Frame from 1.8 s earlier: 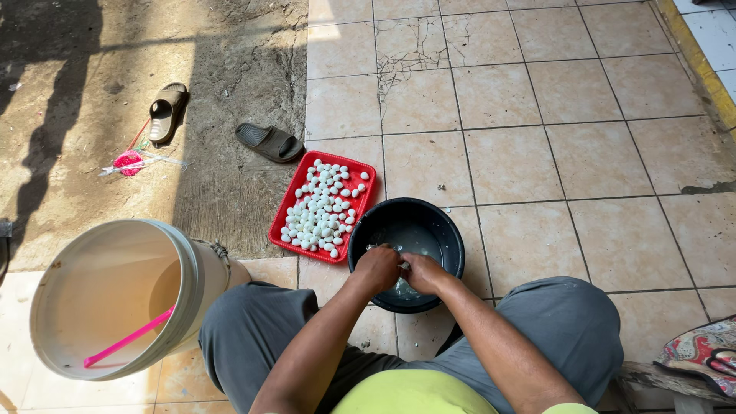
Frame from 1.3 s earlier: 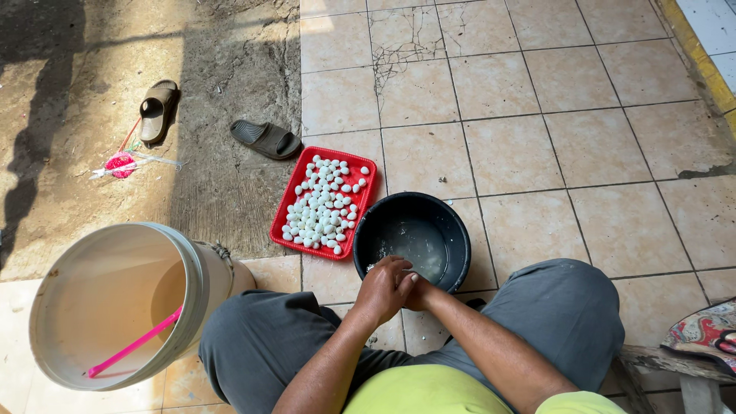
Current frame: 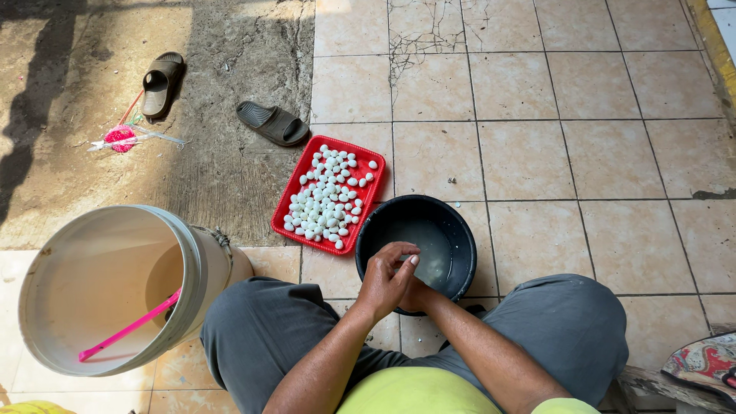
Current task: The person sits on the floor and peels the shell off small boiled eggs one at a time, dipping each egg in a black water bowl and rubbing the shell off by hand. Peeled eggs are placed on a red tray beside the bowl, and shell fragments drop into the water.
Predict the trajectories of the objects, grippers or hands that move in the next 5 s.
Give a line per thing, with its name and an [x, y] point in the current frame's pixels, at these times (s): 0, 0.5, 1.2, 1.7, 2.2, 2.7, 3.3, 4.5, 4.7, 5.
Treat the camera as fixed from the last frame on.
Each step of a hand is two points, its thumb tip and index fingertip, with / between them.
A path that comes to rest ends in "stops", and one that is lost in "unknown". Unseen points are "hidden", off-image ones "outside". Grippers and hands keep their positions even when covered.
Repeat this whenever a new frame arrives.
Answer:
small speckled quail egg: hidden hidden hidden [415, 237] [412, 241] [417, 246] [411, 245] [421, 253] [416, 254] [415, 248]
left hand: [414, 257]/[417, 252] [403, 246]/[405, 243] [404, 243]/[407, 241] [412, 245]/[413, 234] [411, 245]/[412, 235] [413, 251]/[415, 239] [403, 244]/[411, 238] [413, 255]/[421, 245] [410, 252]/[418, 244] [408, 250]/[414, 242]
right hand: [380, 286]/[374, 272] [380, 280]/[378, 274] [379, 281]/[378, 275] [426, 235]/[420, 232] [424, 245]/[423, 238] [425, 247]/[426, 239] [445, 232]/[434, 227] [429, 251]/[429, 248] [437, 243]/[437, 239] [425, 249]/[424, 244]

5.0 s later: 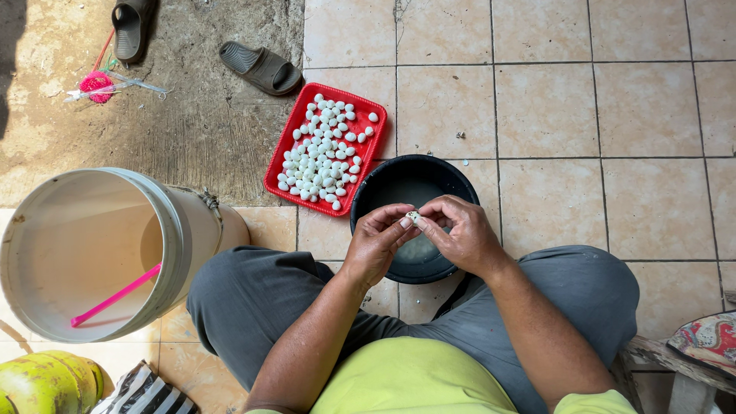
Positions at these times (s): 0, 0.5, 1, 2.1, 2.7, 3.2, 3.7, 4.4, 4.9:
left hand: [406, 220]/[412, 210] [418, 230]/[418, 217] [405, 218]/[413, 206] [407, 218]/[416, 209] [411, 221]/[415, 207] [408, 218]/[417, 204] [407, 217]/[414, 201] [417, 224]/[419, 212] [411, 222]/[421, 209]
right hand: [423, 220]/[423, 213] [425, 216]/[425, 207] [430, 208]/[431, 204] [423, 216]/[420, 208] [426, 208]/[428, 204] [440, 199]/[436, 197] [446, 196]/[442, 193] [422, 220]/[413, 208] [426, 213]/[426, 208]

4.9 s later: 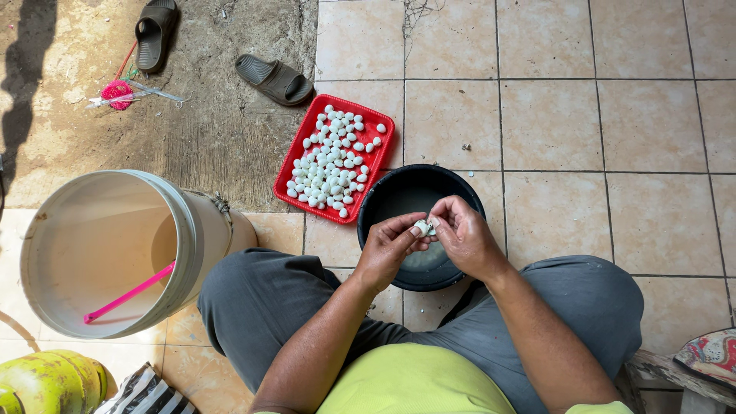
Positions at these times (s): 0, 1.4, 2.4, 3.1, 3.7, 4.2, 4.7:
left hand: [418, 229]/[427, 216] [423, 238]/[421, 223] [347, 171]/[350, 167] [350, 131]/[342, 128] [413, 229]/[410, 228] [410, 244]/[410, 243] [406, 239]/[407, 236]
right hand: [432, 220]/[432, 215] [428, 226]/[426, 218] [417, 235]/[419, 237] [419, 212]/[423, 207] [429, 239]/[427, 240] [425, 253]/[420, 250] [422, 243]/[422, 229]

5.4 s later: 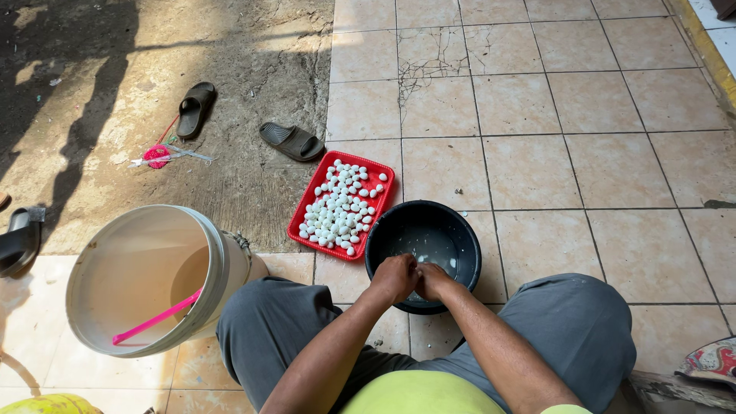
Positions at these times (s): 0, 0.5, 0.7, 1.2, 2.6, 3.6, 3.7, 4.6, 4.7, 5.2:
small speckled quail egg: hidden hidden hidden hidden hidden [443, 226] [445, 227] [403, 250] stops
left hand: [418, 273]/[414, 267] [416, 253]/[420, 263] [416, 247]/[420, 259] [417, 250]/[421, 244] unknown
right hand: [412, 279]/[403, 276] [393, 277]/[393, 266] [382, 294]/[379, 281] [379, 292]/[378, 254] [370, 272]/[370, 267] [437, 231]/[429, 230] [439, 226]/[427, 232] [432, 238]/[432, 228] [433, 238]/[433, 229] [433, 238]/[436, 234]

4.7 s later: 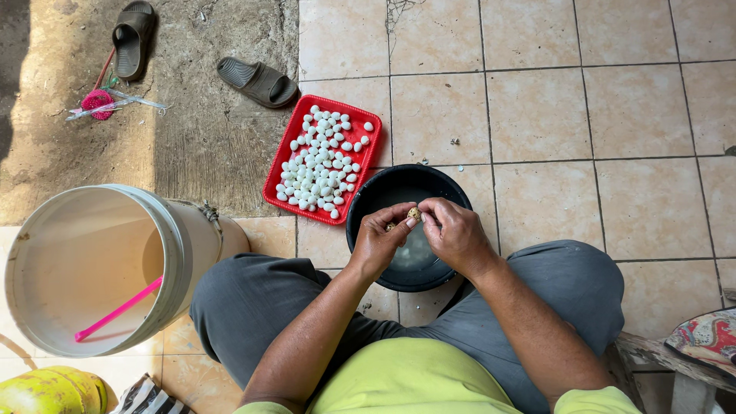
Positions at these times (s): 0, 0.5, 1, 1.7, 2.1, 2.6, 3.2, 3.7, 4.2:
right hand: [423, 216]/[423, 206] [424, 215]/[427, 210] [431, 216]/[429, 205] [428, 217]/[429, 210] [444, 207]/[435, 203] [428, 218]/[426, 210] [431, 215]/[430, 210] [435, 212]/[426, 205] [422, 211]/[421, 202]

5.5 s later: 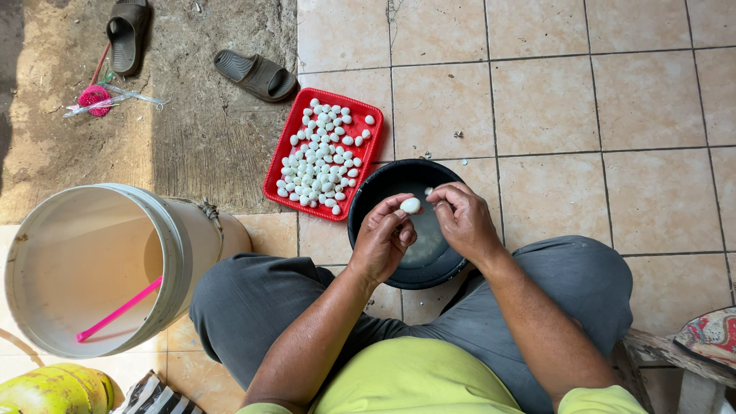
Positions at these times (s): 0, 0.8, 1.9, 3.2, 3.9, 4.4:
left hand: [402, 212]/[411, 199] [417, 219]/[421, 206] [412, 213]/[421, 206] [411, 213]/[417, 214] [419, 219]/[416, 205] [423, 223]/[419, 203]
right hand: [440, 201]/[431, 198] [430, 208]/[428, 199] [433, 209]/[432, 202] [422, 217]/[420, 208] [442, 201]/[429, 201] [425, 213]/[424, 206]

